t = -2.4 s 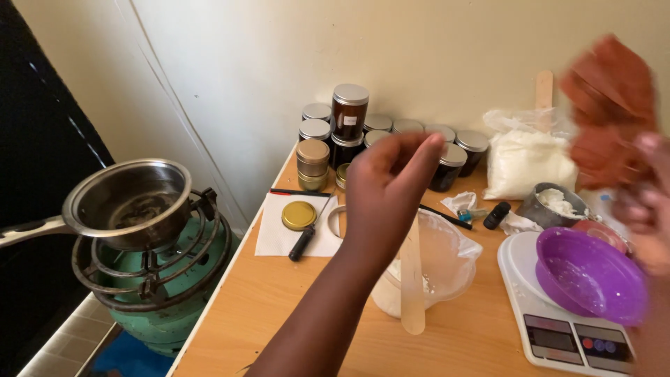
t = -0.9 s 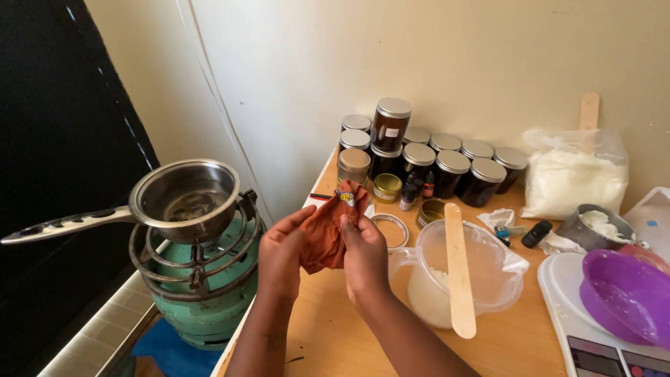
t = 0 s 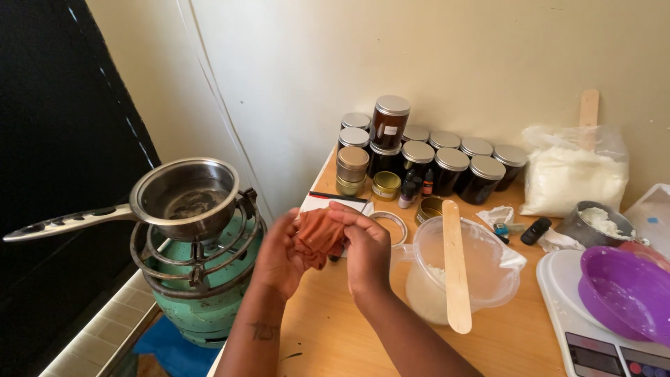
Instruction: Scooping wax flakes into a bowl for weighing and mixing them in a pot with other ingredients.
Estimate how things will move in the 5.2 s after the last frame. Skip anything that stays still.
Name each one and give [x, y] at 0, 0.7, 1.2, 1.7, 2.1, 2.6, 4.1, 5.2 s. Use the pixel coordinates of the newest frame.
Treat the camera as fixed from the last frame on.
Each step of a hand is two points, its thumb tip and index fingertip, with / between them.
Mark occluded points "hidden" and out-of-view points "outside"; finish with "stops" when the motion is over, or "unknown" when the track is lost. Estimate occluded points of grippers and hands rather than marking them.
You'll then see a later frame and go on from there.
rust-orange cloth: [318, 235] [313, 222] [328, 228] [317, 218] [326, 216] [327, 201] [327, 211] [285, 230]
left hand: [303, 213]/[315, 217] [310, 216]/[303, 206] [319, 223]/[318, 209] [310, 214]/[309, 198] [320, 224]/[311, 205] [316, 220]/[312, 198] [307, 221]/[314, 209] [319, 228]/[318, 221]
right hand: [344, 227]/[330, 209] [333, 218]/[331, 208] [316, 225]/[327, 208] [335, 209]/[325, 194] [330, 216]/[340, 213] [339, 216]/[334, 198] [332, 221]/[326, 213] [322, 246]/[310, 232]

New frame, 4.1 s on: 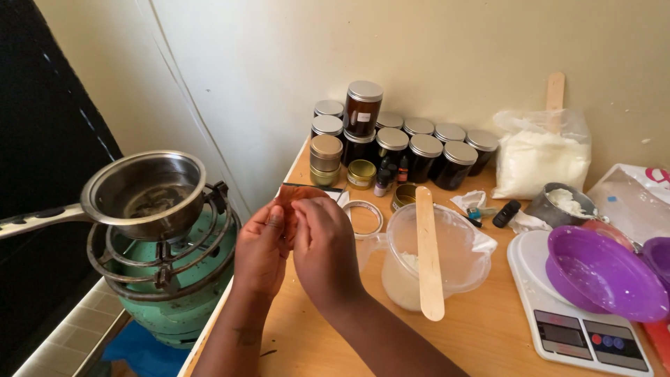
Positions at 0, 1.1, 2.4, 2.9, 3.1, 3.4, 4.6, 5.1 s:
rust-orange cloth: [296, 202] [247, 224] hidden hidden hidden hidden [623, 231] [623, 231]
large white tissue: [529, 223] [529, 223] [529, 223] [516, 221] [528, 221] [517, 187] [486, 172] [506, 130]
small crumpled tissue scrap: [470, 200] [470, 200] [470, 200] [470, 200] [470, 200] [470, 200] [500, 196] [492, 194]
left hand: [278, 213]/[285, 201] [290, 220]/[288, 213] [353, 186]/[355, 180] [331, 209]/[344, 202] [331, 211]/[344, 203] [330, 210]/[344, 204] [336, 211]/[346, 204] [322, 204]/[328, 195]
right hand: [301, 212]/[294, 204] [285, 240]/[271, 225] [547, 202]/[539, 209] [527, 226]/[523, 232] [529, 213]/[536, 216] [519, 184]/[521, 186] [500, 166]/[491, 150] [509, 132]/[512, 110]

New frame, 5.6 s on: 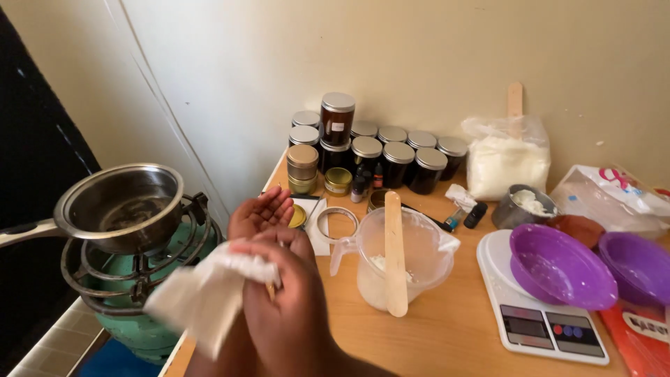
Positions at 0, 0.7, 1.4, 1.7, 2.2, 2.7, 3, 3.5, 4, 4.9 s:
large white tissue: [207, 291] [258, 223] [267, 224] [244, 230] [252, 236] [244, 234] [240, 233] [296, 274] [237, 280] [333, 332]
left hand: [262, 201]/[279, 193] [255, 221]/[257, 233] [266, 236]/[256, 230] [240, 223]/[223, 232] [246, 220]/[265, 203] [232, 214]/[253, 237] [212, 215]/[256, 205] [162, 237]/[196, 227] [163, 240]/[194, 231] [178, 234]/[208, 233]
right hand: [250, 265]/[241, 242] [256, 244]/[257, 244] [269, 243]/[258, 220] [261, 239]/[266, 209] [264, 237]/[254, 223] [245, 266]/[233, 236] [235, 253]/[236, 226] [311, 306]/[299, 298] [250, 292]/[230, 291] [342, 348]/[342, 351]

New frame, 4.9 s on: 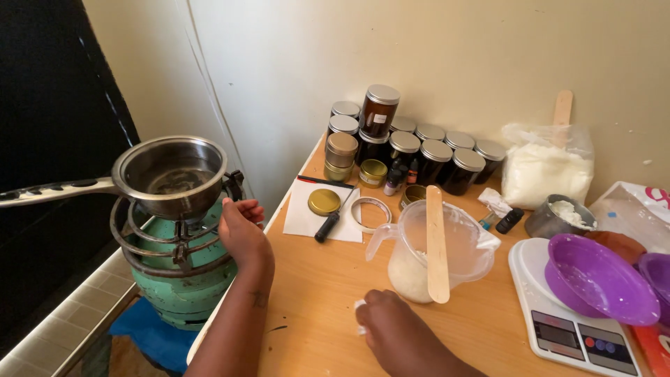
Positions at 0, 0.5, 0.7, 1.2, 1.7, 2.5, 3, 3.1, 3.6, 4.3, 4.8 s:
large white tissue: [361, 314] [531, 244] [524, 192] [491, 199] [493, 189] [493, 189] [493, 189] [493, 189] [493, 189] hidden hidden
clear plastic measuring jug: [440, 249] [440, 249] [440, 249] [440, 249] [440, 249] [440, 249] [442, 253] [446, 257] [471, 244] [490, 214] [479, 211]
wooden stirring stick: [437, 244] [437, 244] [437, 244] [437, 244] [437, 244] [437, 244] [439, 253] [443, 259] [471, 241] [490, 204] [489, 201]
left hand: [227, 203]/[253, 205] [238, 200]/[263, 205] [242, 200]/[268, 205] [244, 198]/[272, 205] [283, 207]/[313, 219] [367, 233]/[400, 268] [384, 238]/[382, 237] [391, 252]/[387, 239] [432, 246]/[428, 236] [454, 203]/[453, 191] [292, 146]/[302, 164]
right hand: [370, 330]/[370, 333] [529, 252]/[515, 244] [520, 201]/[521, 187] [499, 197]/[494, 198] [517, 164]/[513, 169] [518, 181]/[500, 182] [483, 222]/[489, 246] [485, 219]/[493, 244] [515, 207]/[515, 231] [545, 195]/[543, 201] [497, 186]/[488, 193]

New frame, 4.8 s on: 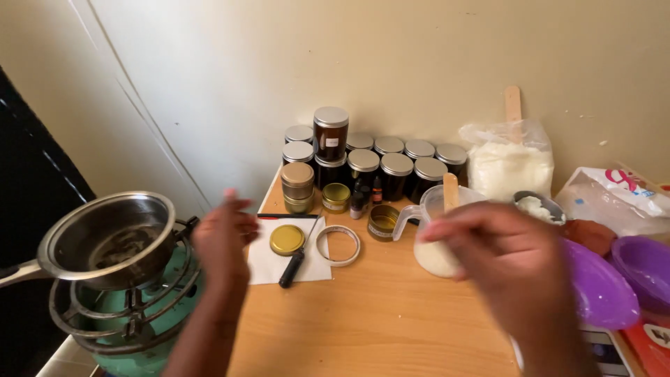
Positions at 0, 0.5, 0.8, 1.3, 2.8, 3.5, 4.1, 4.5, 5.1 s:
clear plastic measuring jug: [442, 228] [442, 228] [442, 228] [442, 228] [454, 227] [463, 190] [391, 254] [394, 269] [399, 266]
wooden stirring stick: [451, 212] [451, 212] [451, 212] [451, 212] [441, 208] [468, 173] [378, 258] [380, 277] [384, 274]
steel saucepan with long handle: [109, 240] [124, 242] [116, 239] [107, 238] [373, 313] [391, 306] stops
left hand: [230, 195]/[247, 211] outside outside outside [243, 246]/[243, 268] [270, 248]/[273, 249] [321, 213]/[332, 239] [332, 228]/[338, 257] [333, 236]/[347, 255]
right hand: [441, 225]/[434, 233] [198, 256]/[203, 269] [198, 252]/[202, 265] [218, 243]/[221, 256] [503, 209]/[498, 206] [523, 160]/[514, 160] [433, 226]/[429, 221] [470, 202]/[453, 202] [520, 168]/[449, 197]

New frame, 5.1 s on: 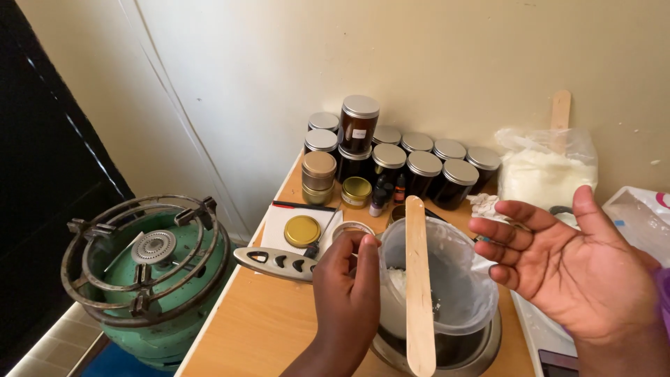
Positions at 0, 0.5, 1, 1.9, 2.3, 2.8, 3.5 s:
large white tissue: [483, 205] [483, 205] [483, 205] [511, 182] [513, 195] [526, 207] [541, 203]
right hand: [584, 184]/[498, 208] [644, 177]/[613, 167] [486, 207]/[488, 189] [535, 192]/[502, 168] [517, 200]/[516, 183] [537, 224]/[525, 191] [545, 204]/[553, 208]

